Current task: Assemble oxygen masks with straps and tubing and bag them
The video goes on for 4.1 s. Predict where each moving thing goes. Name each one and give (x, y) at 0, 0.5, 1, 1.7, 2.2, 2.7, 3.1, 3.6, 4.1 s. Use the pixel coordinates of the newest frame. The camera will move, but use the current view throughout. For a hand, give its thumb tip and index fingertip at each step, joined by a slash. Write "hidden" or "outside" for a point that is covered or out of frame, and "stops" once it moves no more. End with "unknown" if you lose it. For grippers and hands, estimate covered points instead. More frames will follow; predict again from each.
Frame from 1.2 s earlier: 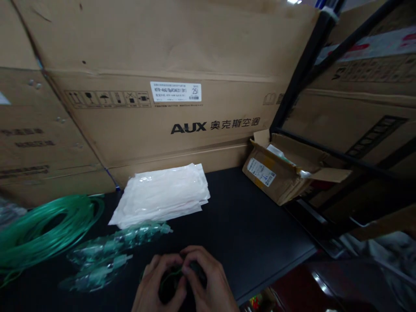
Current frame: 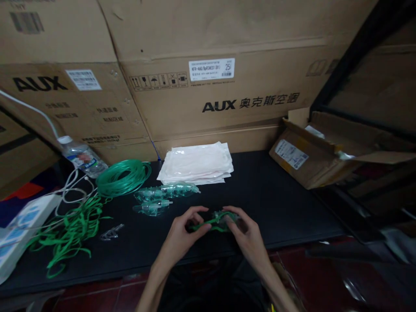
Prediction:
green oxygen mask with elastic strap: (224, 219) (233, 227) (243, 232) (244, 227) (245, 226) (248, 227) (252, 228) (268, 246) (244, 239)
coil of green oxygen tubing: hidden hidden hidden (121, 178) (104, 163) (54, 108) (159, 168) (202, 226) (200, 220)
left hand: (210, 224)/(209, 212) (184, 222)/(187, 219) (186, 228)/(183, 225) (122, 183)/(121, 179) (105, 163)/(103, 165) (49, 107)/(60, 116) (145, 179)/(149, 178) (215, 254)/(217, 230) (215, 244)/(219, 236)
right hand: (225, 218)/(222, 210) (232, 238)/(230, 215) (242, 221)/(241, 221) (241, 216)/(240, 221) (243, 214)/(243, 222) (252, 209)/(246, 218) (258, 207)/(250, 219) (267, 225)/(259, 235) (239, 237)/(232, 230)

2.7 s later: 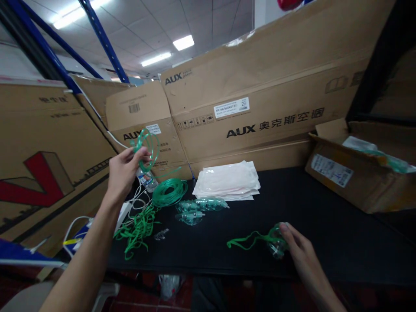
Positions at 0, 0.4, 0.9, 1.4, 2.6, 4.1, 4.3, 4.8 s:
green oxygen mask with elastic strap: (277, 242) (281, 243) (305, 269) (278, 259) (267, 270) (269, 287) (270, 294) (268, 282)
coil of green oxygen tubing: (147, 149) (197, 179) (231, 237) (229, 231) stops
left hand: (146, 149)/(148, 152) (189, 184)/(191, 185) (245, 268)/(246, 243) (244, 256)/(248, 248) (243, 255)/(247, 248) (237, 259)/(243, 264) (237, 257)/(244, 262) (239, 262)/(242, 251)
right hand: (278, 223)/(276, 234) (284, 220)/(279, 235) (298, 242)/(293, 254) (266, 249)/(262, 245) (252, 253)/(253, 258) (252, 278)/(250, 285) (250, 262)/(253, 277) (246, 261)/(256, 283)

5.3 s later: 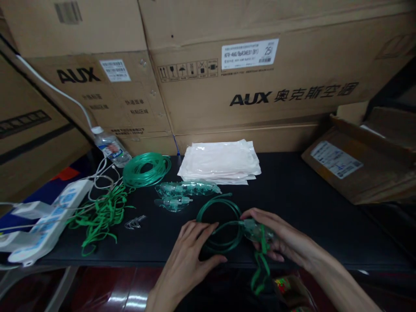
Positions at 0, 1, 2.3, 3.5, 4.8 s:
green oxygen mask with elastic strap: (258, 234) (253, 215) (262, 219) (263, 205) (270, 278)
coil of green oxygen tubing: (220, 224) (224, 230) (249, 247) (261, 230) (281, 301)
white and clear packaging bag: hidden hidden hidden (220, 157) (267, 189)
left hand: (222, 255)/(221, 225) (206, 225)/(207, 209) (227, 239)/(236, 216) (191, 158)/(185, 162) (264, 215)/(268, 209)
right hand: (249, 210)/(243, 219) (288, 266)/(283, 286) (260, 212)/(249, 215) (269, 200)/(255, 196) (298, 299)/(252, 250)

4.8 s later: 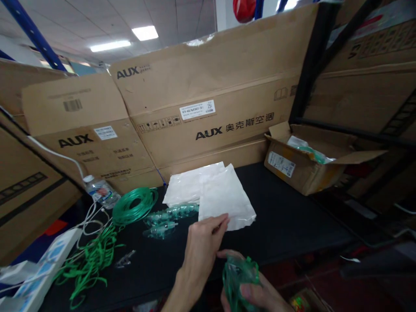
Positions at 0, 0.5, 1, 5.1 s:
green oxygen mask with elastic strap: (240, 276) (258, 265) (272, 265) hidden
coil of green oxygen tubing: (239, 286) (259, 285) (274, 302) hidden
white and clear packaging bag: (224, 199) (221, 213) (242, 225) hidden
left hand: (224, 220)/(228, 215) (235, 244)/(241, 245) (251, 272)/(257, 274) unknown
right hand: (244, 276)/(222, 254) (249, 260)/(252, 240) (260, 255)/(261, 248) unknown

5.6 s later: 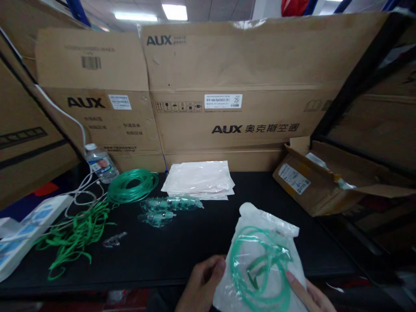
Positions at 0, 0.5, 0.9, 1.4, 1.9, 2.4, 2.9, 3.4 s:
green oxygen mask with elastic strap: (273, 260) (254, 228) (285, 223) (266, 190) stops
coil of green oxygen tubing: (260, 269) (248, 236) (284, 232) (268, 192) stops
white and clear packaging bag: (263, 260) (255, 244) (294, 239) (272, 194) stops
left hand: (226, 260)/(237, 268) (246, 258)/(245, 249) (229, 255)/(231, 259) (217, 247)/(220, 260) (218, 250)/(222, 258) (216, 246)/(221, 258) (219, 248)/(222, 268) (176, 211)/(180, 198)

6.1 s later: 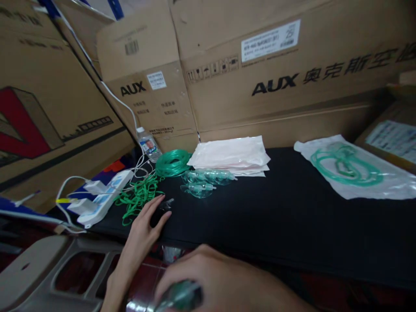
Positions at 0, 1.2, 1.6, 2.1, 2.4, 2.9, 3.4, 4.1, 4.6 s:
green oxygen mask without strap: (180, 296) (258, 235) (256, 229) (253, 223) (257, 224) (257, 224) (255, 222) (258, 211) (257, 210)
small metal nose clip: hidden (170, 200) (171, 197) (234, 213) (237, 219) (239, 217) (238, 215) (242, 202) (244, 202)
left hand: (168, 210)/(165, 196) (174, 203)/(175, 199) (178, 201)/(176, 194) (242, 220)/(246, 204) (243, 226)/(248, 207) (242, 224)/(247, 208) (242, 222)/(240, 206) (249, 204)/(248, 199) (245, 199)/(244, 198)
right hand: (188, 275)/(185, 271) (259, 218)/(244, 222) (256, 217)/(244, 215) (249, 221)/(246, 217) (250, 223)/(247, 218) (249, 226)/(247, 219) (254, 230)/(247, 219) (263, 220)/(249, 211) (256, 223)/(248, 211)

